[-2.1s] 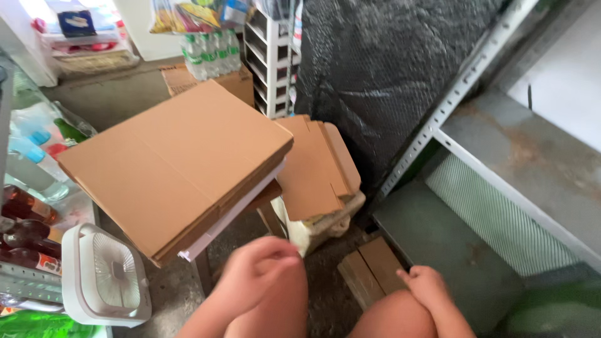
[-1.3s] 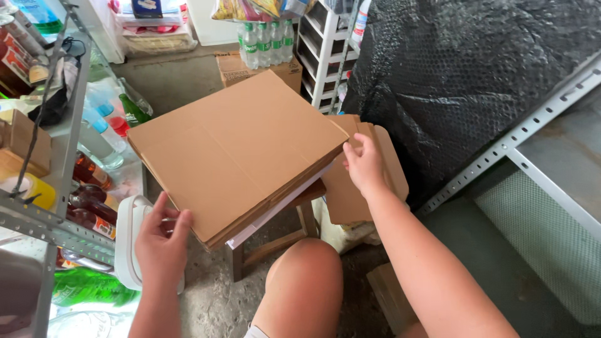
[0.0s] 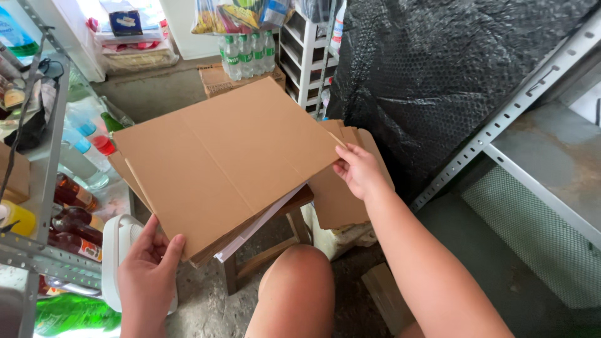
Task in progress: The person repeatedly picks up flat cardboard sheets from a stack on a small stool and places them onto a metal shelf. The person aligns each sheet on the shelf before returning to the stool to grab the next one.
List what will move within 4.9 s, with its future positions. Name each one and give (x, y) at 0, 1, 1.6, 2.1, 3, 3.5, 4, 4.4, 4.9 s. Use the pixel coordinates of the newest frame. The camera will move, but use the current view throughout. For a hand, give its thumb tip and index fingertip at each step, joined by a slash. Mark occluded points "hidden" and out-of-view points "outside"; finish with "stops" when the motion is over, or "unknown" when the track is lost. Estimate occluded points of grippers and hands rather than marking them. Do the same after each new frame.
flat brown cardboard sheet: (228, 158) (533, 234) outside outside outside outside (572, 173) stops
left hand: (178, 238)/(155, 215) (402, 274)/(382, 200) (531, 203)/(514, 182) (529, 176)/(516, 163) (534, 171)/(521, 162) (544, 174)/(525, 162) (538, 183)/(513, 159) (453, 260)/(454, 257) (192, 236)/(192, 234)
right hand: (337, 147)/(337, 144) outside outside outside outside outside outside (580, 277)/(583, 271) (421, 212)/(419, 210)

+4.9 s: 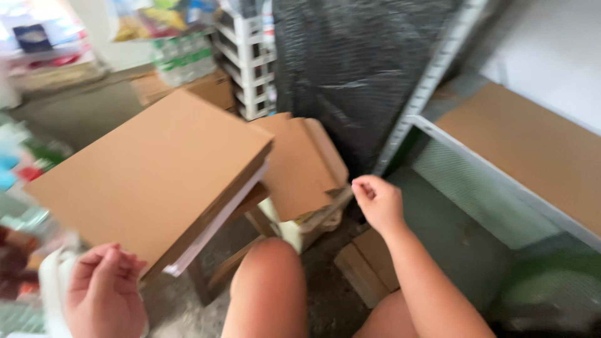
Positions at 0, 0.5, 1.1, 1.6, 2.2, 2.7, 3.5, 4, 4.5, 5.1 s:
flat brown cardboard sheet: (155, 174) (155, 174) (169, 175) (183, 165) (191, 150) (189, 149) (189, 149) (189, 149) (190, 149) (213, 154)
left hand: (113, 253)/(114, 251) (84, 261)/(68, 251) (101, 258)/(77, 243) (97, 237)/(69, 226) (105, 204)/(73, 187) (116, 200)/(94, 188) (126, 202)/(79, 193) (126, 203)/(83, 194) (128, 203)/(84, 194) (131, 210)/(104, 196)
right hand: (356, 186)/(354, 184) (284, 151)/(281, 151) (262, 146)/(264, 137) (273, 150)/(282, 149) (276, 152)/(282, 146) (277, 155)/(281, 148) (278, 155)/(282, 147) (278, 155)/(281, 150) (278, 153)/(280, 148) (320, 176)/(316, 164)

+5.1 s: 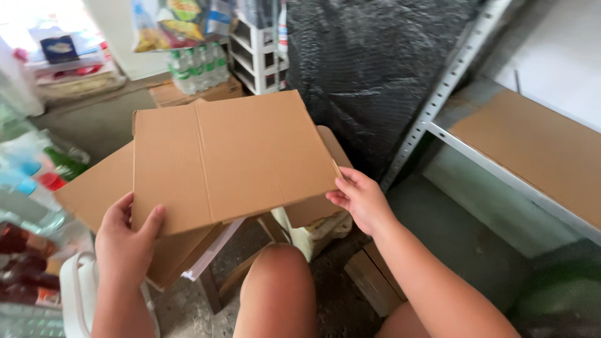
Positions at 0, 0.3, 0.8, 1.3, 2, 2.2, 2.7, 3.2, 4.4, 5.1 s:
flat brown cardboard sheet: (230, 160) (304, 175) (498, 203) outside outside outside (594, 155) (586, 155) (593, 154) (596, 154)
left hand: (159, 210)/(133, 197) (225, 221)/(200, 187) (377, 251)/(353, 174) (472, 183)/(452, 138) (488, 138)/(480, 117) (484, 139)/(477, 120) (478, 142)/(468, 126) (458, 139)/(461, 130) (449, 147)/(462, 133) (452, 152)/(466, 131)
right hand: (337, 181)/(333, 169) (428, 236)/(423, 219) outside outside outside outside outside outside outside outside

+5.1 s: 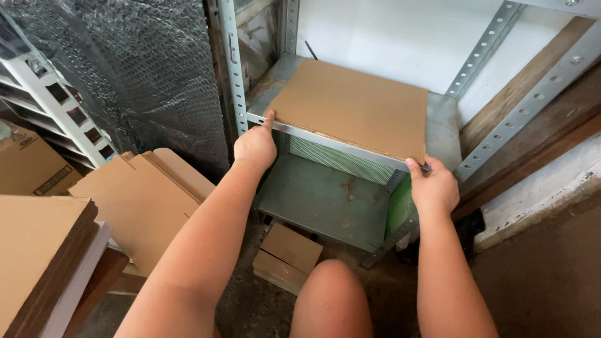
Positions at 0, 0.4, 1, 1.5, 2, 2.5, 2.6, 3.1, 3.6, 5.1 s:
flat brown cardboard sheet: (351, 108) (196, 134) stops
flat brown cardboard sheet: (30, 252) (30, 252) (30, 252) (30, 252) outside outside outside outside outside outside
left hand: (265, 140)/(270, 114) (280, 157)/(259, 114) outside/(135, 314) outside outside outside outside outside outside outside
right hand: (410, 161)/(425, 160) (417, 168)/(438, 156) (280, 208)/(275, 206) (164, 203)/(160, 202) (59, 216)/(71, 197) (52, 215)/(60, 208) (55, 219)/(66, 215) (62, 239)/(57, 219) (52, 240)/(45, 228) (26, 252)/(45, 226)

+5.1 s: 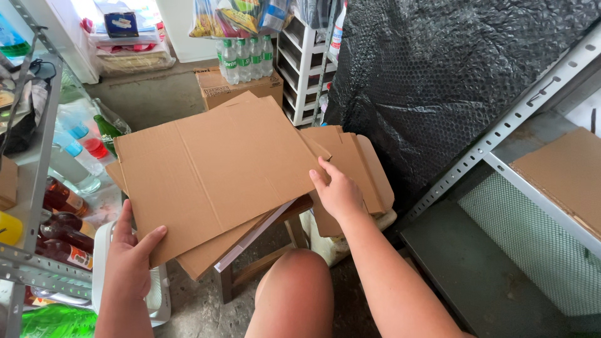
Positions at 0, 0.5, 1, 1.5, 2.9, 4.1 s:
flat brown cardboard sheet: (218, 175) (219, 174) (219, 174) (219, 175) (309, 183) outside
left hand: (160, 229)/(128, 202) (160, 229)/(129, 201) (161, 228)/(130, 201) (161, 229)/(130, 201) (219, 227)/(201, 195) (501, 242)/(488, 197)
right hand: (313, 171)/(320, 159) (314, 173)/(320, 159) (314, 173)/(320, 159) (314, 173)/(321, 159) (429, 215)/(428, 198) outside

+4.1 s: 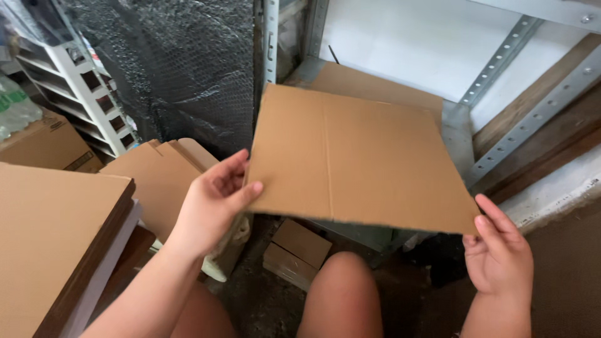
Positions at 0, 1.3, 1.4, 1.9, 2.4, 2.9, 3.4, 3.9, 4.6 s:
flat brown cardboard sheet: (355, 158) (375, 93) (373, 95) (369, 108) stops
left hand: (258, 187)/(246, 153) (304, 101)/(298, 86) (302, 104)/(298, 91) (300, 116)/(302, 109) (301, 117)/(303, 111) (303, 116)/(303, 113) (303, 123)/(305, 112) (304, 130)/(309, 113) (301, 138)/(311, 113)
right hand: (478, 221)/(481, 198) (438, 145)/(450, 137) (435, 146)/(446, 138) (427, 154)/(437, 147) (429, 154)/(436, 149) (420, 157)/(431, 150) (421, 159)/(426, 155) stops

